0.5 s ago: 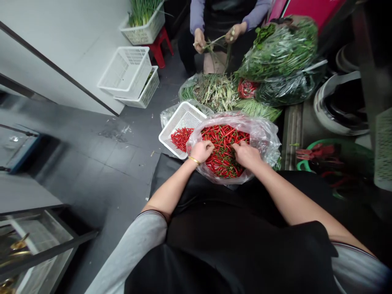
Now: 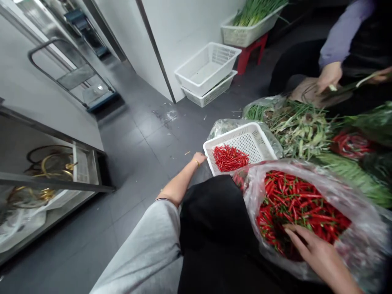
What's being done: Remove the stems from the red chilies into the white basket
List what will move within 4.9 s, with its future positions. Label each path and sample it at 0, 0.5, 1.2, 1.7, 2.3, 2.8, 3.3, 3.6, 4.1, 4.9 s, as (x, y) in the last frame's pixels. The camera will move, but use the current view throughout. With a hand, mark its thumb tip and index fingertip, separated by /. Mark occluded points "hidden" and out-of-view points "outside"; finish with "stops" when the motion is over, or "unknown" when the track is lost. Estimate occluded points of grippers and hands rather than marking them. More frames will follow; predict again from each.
small white plastic basket: (239, 153) (241, 148) (207, 167) (212, 164) stops
left hand: (211, 156)/(209, 158) (221, 162)/(218, 165) (194, 178)/(194, 180) (212, 153)/(214, 152) (264, 260)/(261, 258) (300, 212)/(294, 208) (284, 200)/(283, 202) (300, 225)/(297, 228) (295, 226)/(288, 227) (313, 244)/(296, 240)
right hand: (290, 233)/(284, 228) (272, 210)/(270, 213) (276, 218)/(275, 219) (261, 232)/(253, 224) (289, 204)/(289, 205) (309, 209)/(302, 208) (291, 209)/(291, 210) (303, 219)/(300, 219) (304, 226)/(307, 242) (316, 249)/(320, 267)

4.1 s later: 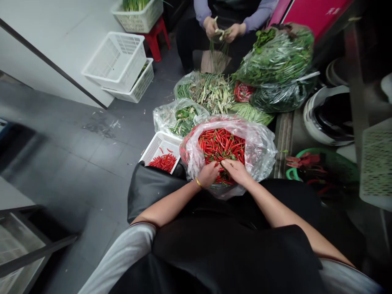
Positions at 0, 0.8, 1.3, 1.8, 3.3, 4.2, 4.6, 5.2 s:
handful of red chilies: hidden (218, 170) (203, 160) (220, 158) hidden (212, 168) (214, 169) (206, 156)
left hand: (220, 165)/(217, 168) (222, 169)/(219, 173) (210, 155)/(205, 162) (223, 160)/(224, 161) unknown
right hand: (222, 161)/(229, 170) (224, 171)/(232, 180) (224, 155)/(229, 156) (227, 157)/(228, 160) (230, 153)/(230, 154) (225, 158)/(224, 157) (218, 165)/(217, 164) (232, 143)/(232, 143)

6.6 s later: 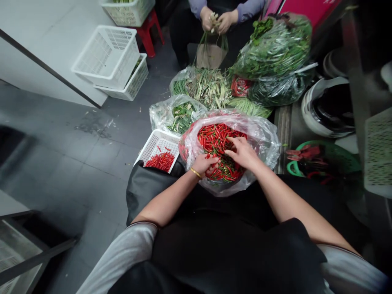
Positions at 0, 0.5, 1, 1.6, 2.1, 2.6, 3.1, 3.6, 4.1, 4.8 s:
handful of red chilies: (211, 163) (207, 147) (222, 148) (219, 149) (203, 153) (212, 155) (218, 168) (222, 153) (211, 150) (211, 147)
left hand: (223, 156)/(219, 161) (219, 144)/(217, 146) (227, 151)/(224, 150) (229, 154)/(223, 153) (214, 144)/(211, 152) (225, 160)/(213, 161) (230, 172)/(218, 173) (233, 161)/(223, 161) (223, 152)/(219, 155) (220, 152)/(215, 146)
right hand: (224, 150)/(224, 145) (227, 140)/(231, 132) (230, 146)/(232, 150) (228, 146)/(231, 150) (233, 151)/(238, 150) (219, 157)/(223, 161) (233, 159)/(238, 157) (232, 148)/(234, 151) (242, 158)/(245, 160) (218, 153)/(231, 153)

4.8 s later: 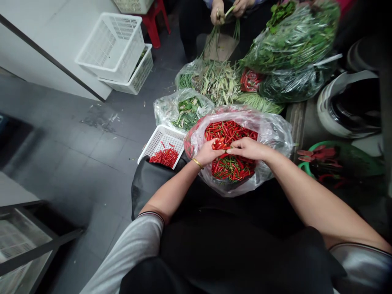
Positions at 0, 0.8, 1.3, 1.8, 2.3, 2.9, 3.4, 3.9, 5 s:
handful of red chilies: (219, 146) (216, 147) (218, 149) (211, 146) (210, 142) (214, 143) (229, 151) (219, 146) (165, 138)
left hand: (229, 152)/(223, 145) (228, 151)/(223, 148) (228, 156)/(225, 150) (223, 151)/(221, 146) (221, 144)/(215, 146) (227, 144)/(223, 145) (240, 160)/(234, 151) (231, 153)/(223, 145) (169, 146)/(166, 138)
right hand: (226, 153)/(240, 153) (232, 153)/(234, 161) (240, 150)/(243, 163) (225, 159)/(224, 159) (224, 158)/(225, 158) (240, 161)/(249, 161) (237, 157)/(246, 163) (242, 165)/(247, 167) (245, 154)/(250, 155)

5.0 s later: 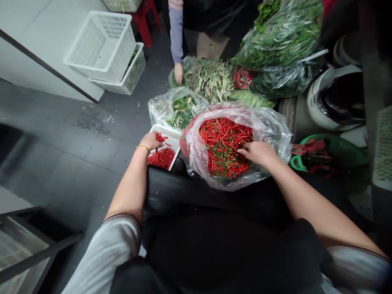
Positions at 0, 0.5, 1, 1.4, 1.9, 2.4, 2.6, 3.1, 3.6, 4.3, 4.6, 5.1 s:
handful of red chilies: hidden hidden hidden hidden (228, 159) (208, 151) (209, 147) (209, 150) (217, 152) (215, 149) (211, 150) (210, 148)
left hand: (165, 145)/(162, 138) (230, 147)/(232, 142) (225, 149)/(220, 151) (230, 147)/(232, 147) (230, 157)/(226, 164) (214, 142)/(214, 149) (216, 142)/(217, 146) (218, 145)/(213, 152) (226, 149)/(226, 151) (221, 147)/(222, 149) (221, 150)/(216, 154) (217, 147)/(213, 151)
right hand: (239, 150)/(245, 151) (234, 147)/(237, 147) (241, 160)/(248, 160) (236, 152)/(241, 151) (236, 152)/(234, 164) (229, 139)/(233, 138) (230, 157)/(231, 156) (228, 144)/(234, 146) (221, 145)/(224, 153) (223, 148)/(224, 152) (224, 150)/(228, 147) (226, 149)/(229, 146)

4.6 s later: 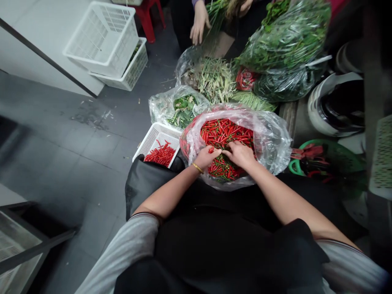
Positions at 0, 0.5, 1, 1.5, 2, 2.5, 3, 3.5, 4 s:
handful of red chilies: (211, 151) (210, 150) (222, 155) (210, 155) (206, 146) (214, 148) (205, 148) (209, 150) (212, 149)
left hand: (222, 152)/(216, 155) (218, 149)/(213, 152) (225, 157)/(228, 153) (220, 161)/(218, 165) (221, 146)/(209, 147) (228, 149)/(219, 152) (213, 144)/(211, 144) (221, 146)/(214, 153) (224, 152)/(219, 154)
right hand: (224, 151)/(228, 148) (226, 151)/(229, 148) (230, 155)/(231, 157) (223, 166)/(228, 169) (227, 148)/(230, 150) (224, 156)/(226, 156) (224, 153)/(228, 156) (224, 159)/(228, 159) (218, 152)/(224, 161)

